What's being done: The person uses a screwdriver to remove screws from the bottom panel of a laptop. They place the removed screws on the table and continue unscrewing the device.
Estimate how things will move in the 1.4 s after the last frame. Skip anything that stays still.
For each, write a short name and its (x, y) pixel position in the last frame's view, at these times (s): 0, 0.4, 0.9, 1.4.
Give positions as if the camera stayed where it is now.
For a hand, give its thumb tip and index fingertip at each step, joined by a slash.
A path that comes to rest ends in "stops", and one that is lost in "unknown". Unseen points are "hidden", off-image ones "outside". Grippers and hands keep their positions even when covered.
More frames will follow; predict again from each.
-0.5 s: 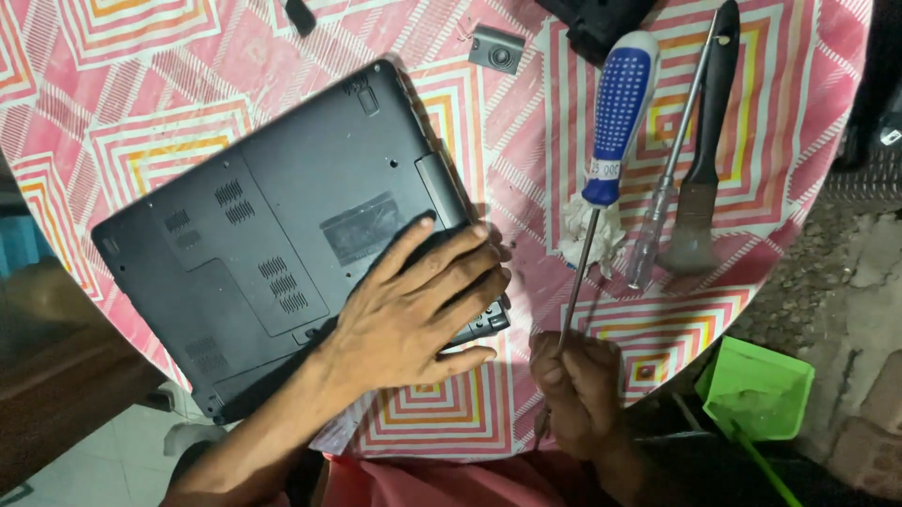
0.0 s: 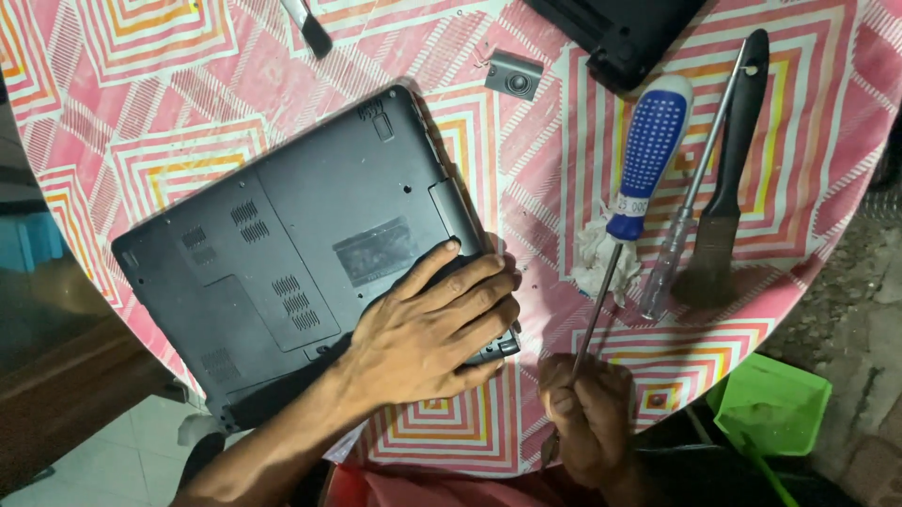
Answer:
laptop optical disc drive: (461, 232) (462, 229) (482, 236) (524, 265)
blue and white handled screwdriver: (623, 232) (615, 237) (626, 235) (648, 229)
left hand: (509, 364)/(510, 312) (508, 344)/(514, 307) (487, 320)/(512, 318) (589, 297)/(539, 272)

